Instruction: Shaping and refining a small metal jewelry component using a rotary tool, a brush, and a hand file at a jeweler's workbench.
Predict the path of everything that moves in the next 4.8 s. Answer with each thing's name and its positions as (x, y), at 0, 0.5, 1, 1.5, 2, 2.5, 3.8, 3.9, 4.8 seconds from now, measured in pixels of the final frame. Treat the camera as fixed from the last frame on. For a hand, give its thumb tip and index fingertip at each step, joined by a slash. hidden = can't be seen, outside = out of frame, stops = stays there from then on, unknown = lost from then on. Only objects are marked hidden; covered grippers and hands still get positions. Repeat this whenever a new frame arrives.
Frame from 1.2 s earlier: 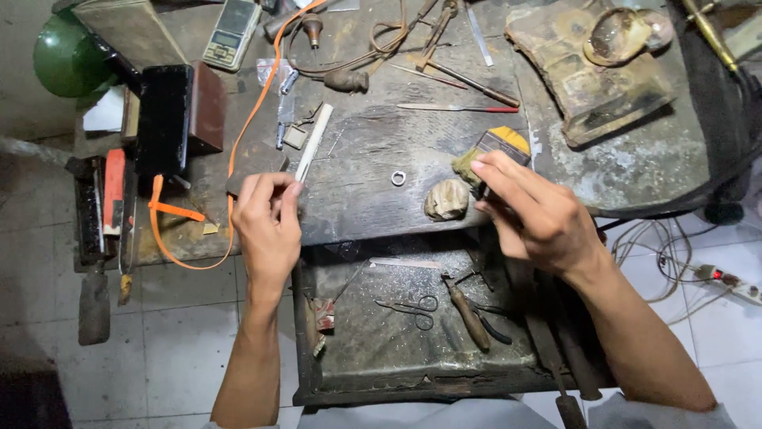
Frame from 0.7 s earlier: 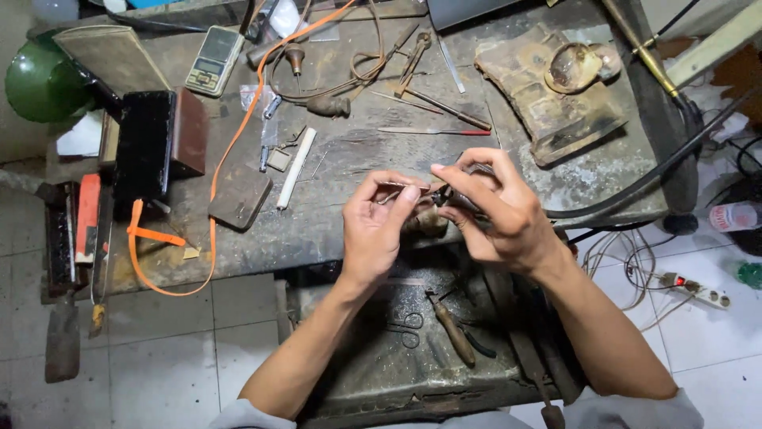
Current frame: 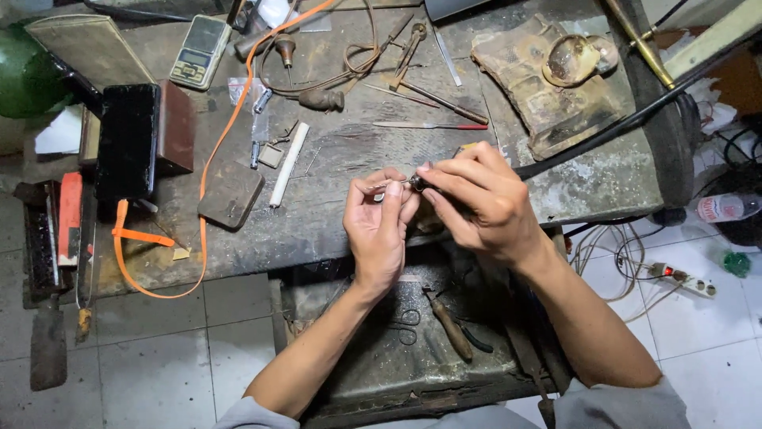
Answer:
left hand: (395, 184)/(388, 189) (394, 188)/(387, 191) (398, 183)/(390, 187) (393, 186)/(384, 193) (400, 185)/(390, 193) (396, 186)/(386, 193) (405, 186)/(400, 185) (407, 184)/(404, 189) (412, 203)/(396, 189)
right hand: (423, 187)/(421, 175) (427, 191)/(420, 184) (418, 212)/(419, 190) (422, 209)/(418, 196) (424, 204)/(415, 195) (433, 186)/(416, 191) (438, 198)/(422, 192) (435, 197)/(423, 191) (426, 205)/(413, 197)

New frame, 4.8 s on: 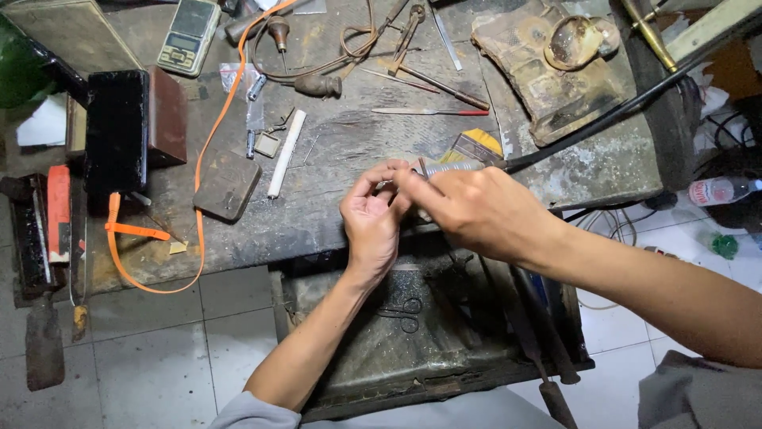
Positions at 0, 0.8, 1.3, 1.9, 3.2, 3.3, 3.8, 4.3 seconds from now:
rotary tool handpiece with black flexible shaft: (450, 170) (452, 177) (451, 177) (452, 174) (447, 174) (439, 176) (432, 174) (432, 173)
small T-shaped chuck key: (423, 170) hidden hidden (438, 186) (423, 189) (406, 178) (334, 127) (334, 127)
thin metal burr bit: hidden (398, 189) (401, 189) (398, 184) (394, 185) (389, 183) stops
left hand: (413, 189)/(396, 176) (422, 191)/(406, 200) (421, 189)/(409, 196) (415, 181)/(405, 184) (407, 181)/(400, 191) (401, 178)/(394, 189) (397, 176)/(386, 189) (392, 179)/(384, 188)
right hand: (429, 191)/(415, 183) (443, 189)/(446, 191) (457, 188)/(450, 202) (450, 189)/(445, 190) (430, 192)/(427, 196) (430, 163)/(431, 167) (391, 92)/(388, 94) (453, 202)/(438, 216)

